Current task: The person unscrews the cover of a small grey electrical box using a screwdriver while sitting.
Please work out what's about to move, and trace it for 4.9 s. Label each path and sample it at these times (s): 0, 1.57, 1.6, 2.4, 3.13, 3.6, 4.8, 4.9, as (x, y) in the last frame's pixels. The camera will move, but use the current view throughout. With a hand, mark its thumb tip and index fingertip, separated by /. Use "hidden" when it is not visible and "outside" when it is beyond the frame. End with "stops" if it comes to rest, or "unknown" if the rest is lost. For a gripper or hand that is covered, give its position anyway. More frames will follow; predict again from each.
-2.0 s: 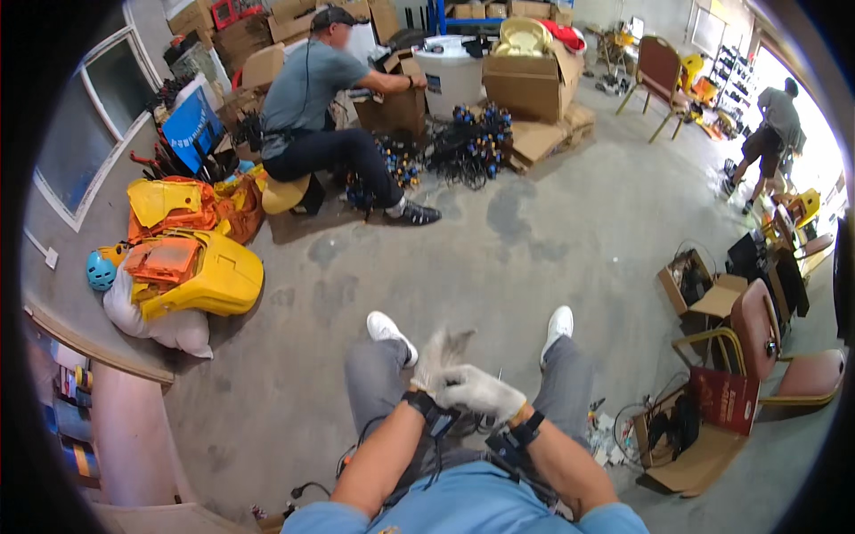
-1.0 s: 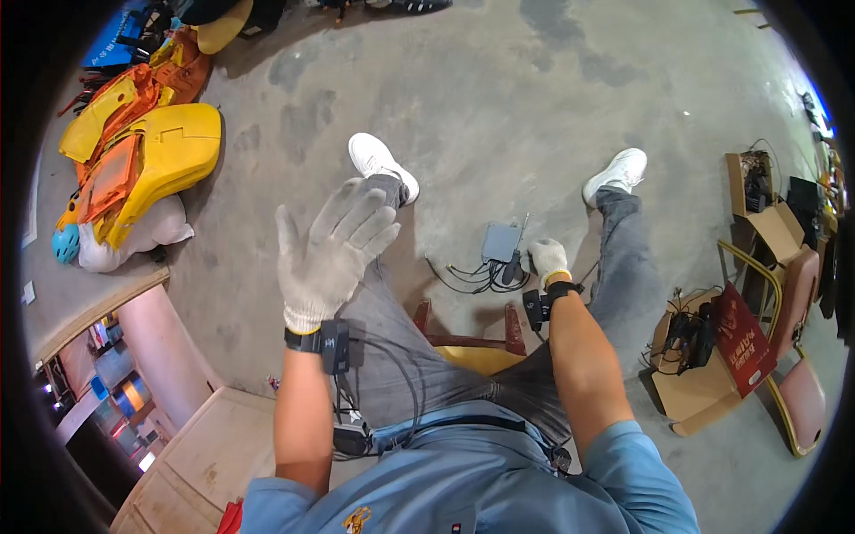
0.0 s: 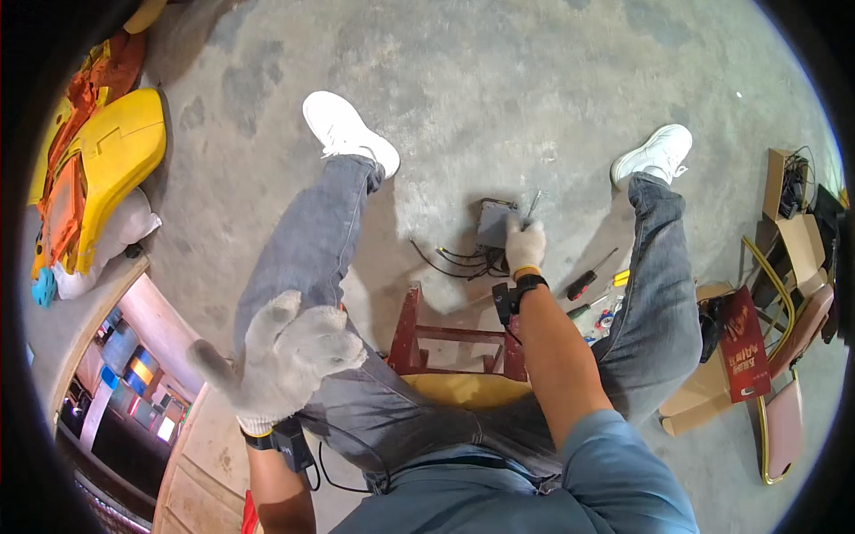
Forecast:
small grey electrical box with black cables: (497, 223) (498, 240) (497, 242) (560, 318) (677, 435) (396, 505) (386, 492) (406, 471)
screwdriver with red and black handle: (525, 224) (519, 225) (517, 226) (634, 303) (628, 395) (459, 462) (483, 469) (506, 469)
right hand: (506, 218)/(524, 223) (509, 244)/(519, 231) (507, 244)/(518, 232) (587, 304)/(596, 291) (697, 365)/(683, 347) (427, 445)/(429, 430) (427, 468)/(441, 398) (439, 469)/(468, 396)

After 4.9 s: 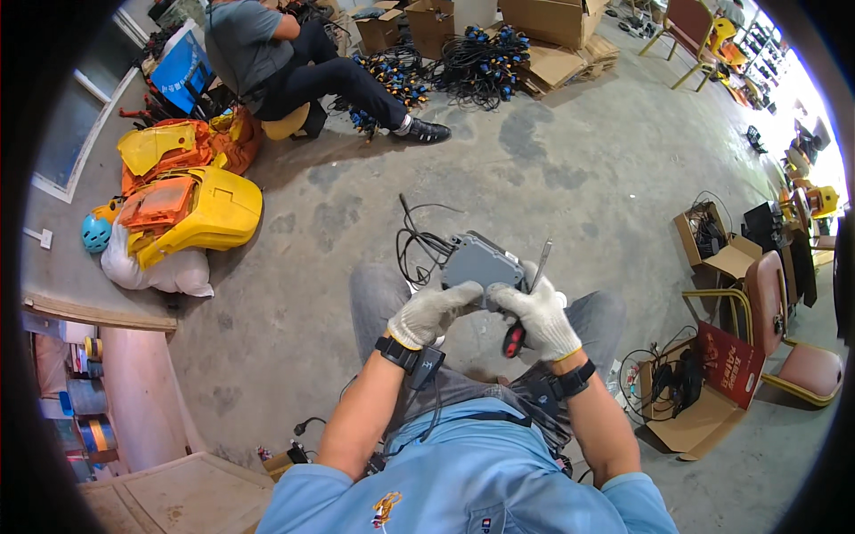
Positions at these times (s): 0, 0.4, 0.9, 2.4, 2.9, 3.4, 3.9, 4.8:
small grey electrical box with black cables: (481, 271) (501, 296) (497, 326) (435, 269) (441, 274) (447, 278) (449, 281) (451, 285)
screwdriver with red and black handle: (526, 303) (534, 272) (532, 291) (540, 286) (513, 304) stops
left hand: (470, 288)/(482, 280) (476, 291)/(471, 247) (489, 344)/(508, 325) (406, 251)/(452, 253) (427, 264)/(443, 261) (434, 261)/(456, 265) (437, 262)/(459, 271) (447, 267)/(463, 279)
right hand: (493, 293)/(499, 270) (524, 308)/(524, 274) (517, 330)/(505, 309) (551, 316)/(553, 289) (548, 323)/(536, 304) (540, 324)/(530, 306) (549, 314)/(529, 310) (558, 300)/(540, 303)

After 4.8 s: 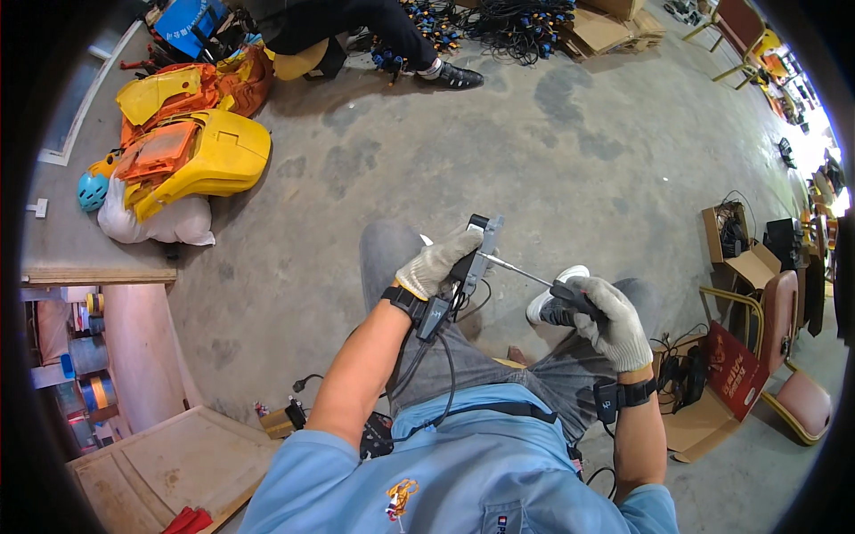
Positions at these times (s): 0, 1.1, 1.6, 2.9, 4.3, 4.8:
right hand: (597, 285)/(575, 285) (567, 312)/(557, 307) (608, 284)/(584, 284) (599, 281)/(583, 285) (598, 283)/(584, 279) (596, 289)/(581, 286)

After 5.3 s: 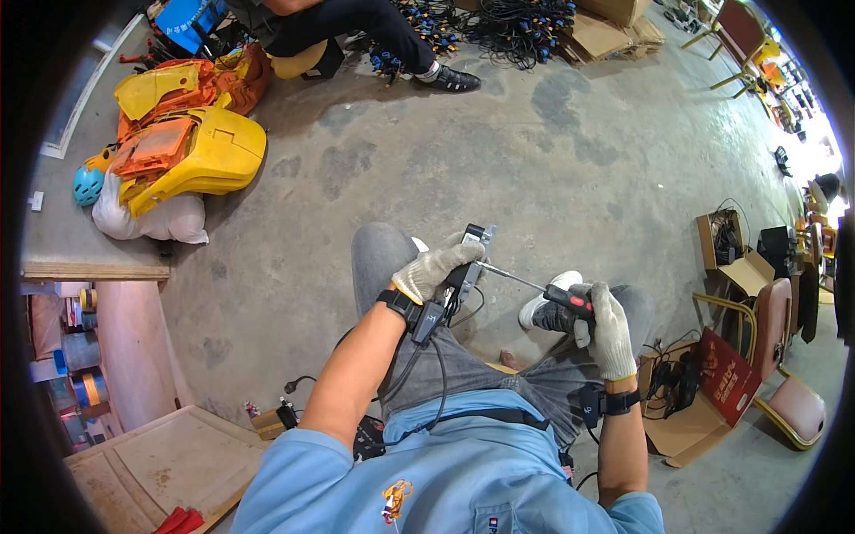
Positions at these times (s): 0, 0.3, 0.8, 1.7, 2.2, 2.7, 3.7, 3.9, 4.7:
right hand: (588, 295)/(573, 294) (595, 292)/(582, 279) (590, 298)/(583, 280) (592, 290)/(579, 284) (586, 293)/(575, 287) (586, 297)/(575, 289) (607, 280)/(594, 285) (593, 281)/(580, 285) (586, 289)/(577, 279)

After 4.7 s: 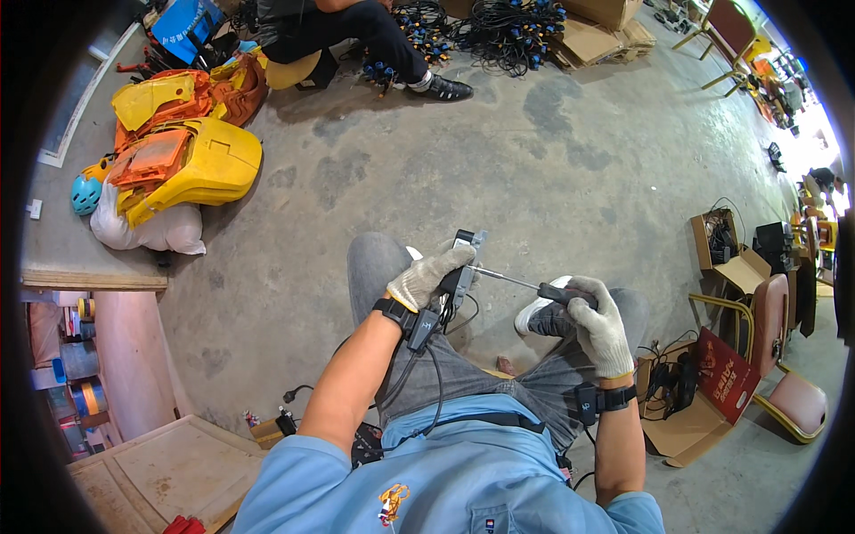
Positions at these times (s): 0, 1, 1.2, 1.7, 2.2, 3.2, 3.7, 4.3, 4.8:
screwdriver with red and black handle: (536, 288) (537, 288) (536, 289) (535, 290) (533, 291) (561, 266) (506, 251) (503, 252) (523, 273)
right hand: (579, 293)/(570, 284) (583, 295)/(572, 282) (581, 293)/(572, 286) (581, 290)/(570, 284) (578, 295)/(564, 292) (571, 299)/(554, 290) (474, 267)/(483, 278) (481, 266)/(486, 281) (503, 287)/(508, 298)

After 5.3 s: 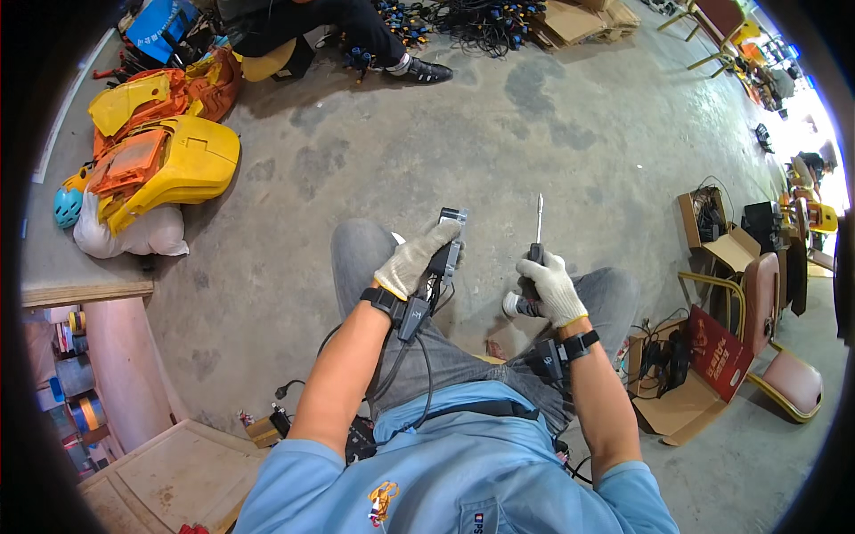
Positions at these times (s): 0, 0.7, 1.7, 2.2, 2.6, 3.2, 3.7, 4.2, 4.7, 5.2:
screwdriver with red and black handle: (537, 246) (536, 261) (506, 284) (509, 283) (507, 288) (507, 288) (506, 290) (503, 298) (493, 288) (495, 294)
left hand: (455, 226)/(460, 231) (427, 210)/(447, 220) (434, 215)/(451, 224) (441, 219)/(454, 230) (442, 221)/(454, 234) (443, 220)/(454, 232) (443, 222)/(455, 236) (445, 224)/(455, 238) (436, 219)/(450, 235) (439, 221)/(452, 239)
right hand: (520, 264)/(523, 267) (569, 286)/(561, 267) (551, 284)/(531, 292) (545, 295)/(535, 283) (546, 292)/(534, 307) (542, 297)/(527, 296) (536, 302)/(523, 298) (527, 312)/(516, 315) (516, 311)/(510, 284) (520, 302)/(509, 316)

